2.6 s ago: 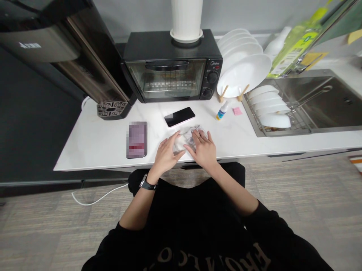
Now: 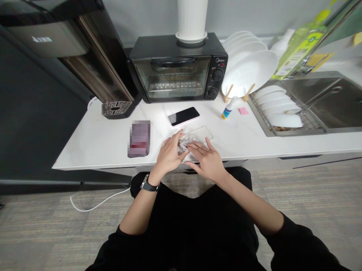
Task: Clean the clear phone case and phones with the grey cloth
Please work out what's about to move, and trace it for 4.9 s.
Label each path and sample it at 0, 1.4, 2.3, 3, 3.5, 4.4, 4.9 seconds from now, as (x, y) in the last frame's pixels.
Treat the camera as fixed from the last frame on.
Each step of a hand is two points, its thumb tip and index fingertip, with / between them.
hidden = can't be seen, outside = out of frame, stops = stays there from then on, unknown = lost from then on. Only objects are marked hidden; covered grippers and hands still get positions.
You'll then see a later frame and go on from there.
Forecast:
grey cloth: (188, 144) (201, 136) (201, 138) (186, 143) (204, 134) (201, 135) (188, 144)
right hand: (184, 163)/(185, 147) (197, 147)/(201, 134) (203, 148)/(199, 141) (184, 155)/(179, 147) (202, 142)/(201, 135) (197, 144)/(201, 134) (188, 158)/(186, 149)

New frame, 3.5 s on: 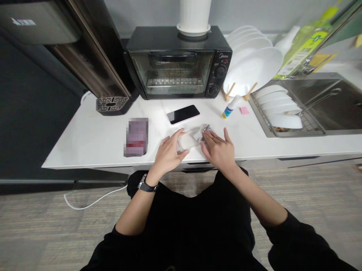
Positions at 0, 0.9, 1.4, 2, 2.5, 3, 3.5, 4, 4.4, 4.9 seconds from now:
clear phone case: (193, 138) (193, 137) (196, 137) (195, 137) (196, 137) (195, 137) (194, 135) (199, 133) (193, 134) (194, 135)
grey cloth: (204, 133) (201, 134) (188, 143) (183, 145) (185, 145) (183, 146) (217, 132) (225, 129) (199, 127) (197, 133)
left hand: (187, 151)/(185, 129) (187, 151)/(184, 129) (185, 152)/(184, 129) (184, 152)/(184, 130) (186, 152)/(184, 129) (185, 152)/(183, 129) (188, 145)/(178, 134) (188, 141)/(191, 137) stops
right hand: (202, 142)/(201, 134) (197, 144)/(201, 133) (187, 158)/(186, 148) (179, 158)/(180, 147) (183, 159)/(182, 147) (183, 153)/(181, 149) (228, 125)/(223, 132) (234, 125)/(229, 126) (202, 134)/(194, 126) (204, 137)/(196, 129)

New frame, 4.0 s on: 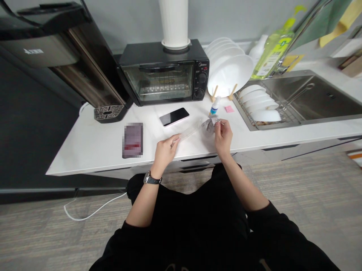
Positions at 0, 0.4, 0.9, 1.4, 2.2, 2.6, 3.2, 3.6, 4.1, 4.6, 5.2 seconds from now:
grey cloth: (210, 126) (187, 126) (186, 132) (171, 138) (170, 138) (191, 128) (188, 130) (174, 138) (192, 128) (172, 138) (174, 138)
left hand: (179, 140)/(181, 136) (178, 139)/(182, 137) (178, 141)/(182, 139) (173, 145)/(174, 147) (173, 145)/(176, 148) (178, 140)/(182, 137) (177, 141)/(182, 139) (175, 143)/(178, 145) (178, 141)/(183, 138) (174, 145)/(176, 148) (175, 143)/(176, 148)
right hand: (217, 122)/(214, 123) (190, 132)/(183, 126) (192, 135)/(185, 128) (175, 146)/(166, 139) (176, 146)/(167, 139) (197, 129)/(190, 122) (193, 132)/(185, 125) (179, 143)/(170, 136) (197, 130)/(190, 122) (178, 146)/(168, 139) (179, 144)/(171, 136)

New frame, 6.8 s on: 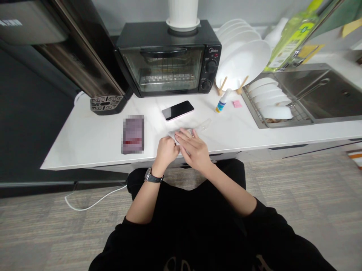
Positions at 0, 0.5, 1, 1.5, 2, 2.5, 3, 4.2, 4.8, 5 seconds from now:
clear phone case: (193, 130) (191, 133) (191, 133) (194, 131) (191, 133) (194, 131) (185, 123) (197, 117) stops
grey cloth: (175, 135) (198, 124) (189, 132) (179, 136) (199, 126) (181, 134) (217, 121) (209, 113) (207, 121) (198, 125)
left hand: (178, 142)/(180, 145) (183, 139)/(189, 135) (181, 140)/(185, 141) (178, 142)/(181, 145) (184, 140)/(189, 135) (179, 141)/(180, 146) (179, 125)/(175, 126) (206, 120)/(207, 116) (194, 129)/(211, 112) (190, 127)/(211, 112)
right hand: (184, 144)/(174, 135) (204, 130)/(196, 120) (195, 138)/(187, 129) (186, 144)/(176, 134) (205, 129)/(197, 121) (186, 142)/(177, 135) (227, 118)/(220, 117) (212, 110)/(204, 105) (208, 121)/(202, 111) (200, 129)/(194, 120)

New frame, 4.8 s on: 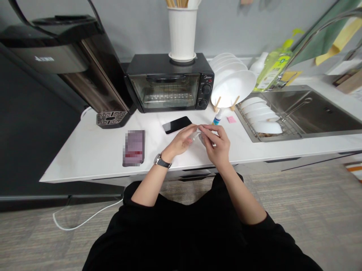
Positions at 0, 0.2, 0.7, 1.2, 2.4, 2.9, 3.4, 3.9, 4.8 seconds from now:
grey cloth: (203, 136) (195, 140) (204, 132) (196, 140) (195, 143) (205, 135) (196, 142) (198, 141) (195, 143)
right hand: (204, 136)/(198, 128) (197, 144)/(191, 136) (208, 135)/(203, 126) (200, 144)/(196, 138) (197, 144)/(192, 137) (210, 136)/(202, 130) (199, 143)/(191, 138) (201, 141)/(194, 135) (196, 145)/(189, 139)

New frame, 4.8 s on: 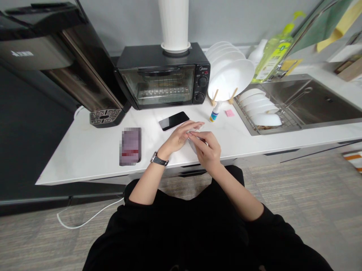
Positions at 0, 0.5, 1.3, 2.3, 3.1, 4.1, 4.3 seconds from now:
clear phone case: (193, 132) (194, 132) (193, 133) (194, 134) (194, 143) stops
grey cloth: (192, 139) (203, 132) (193, 139) (192, 138) (211, 138) (207, 137) (190, 146)
left hand: (186, 138)/(206, 124) (186, 138)/(204, 126) (185, 139)/(206, 125) (187, 140)/(206, 126) (188, 149)/(187, 149) (187, 150)/(189, 150) (186, 150)/(187, 154)
right hand: (194, 141)/(186, 135) (207, 132)/(200, 125) (197, 139)/(188, 133) (197, 140)/(189, 134) (209, 136)/(208, 135) (210, 138)/(201, 131) (195, 151)/(187, 144)

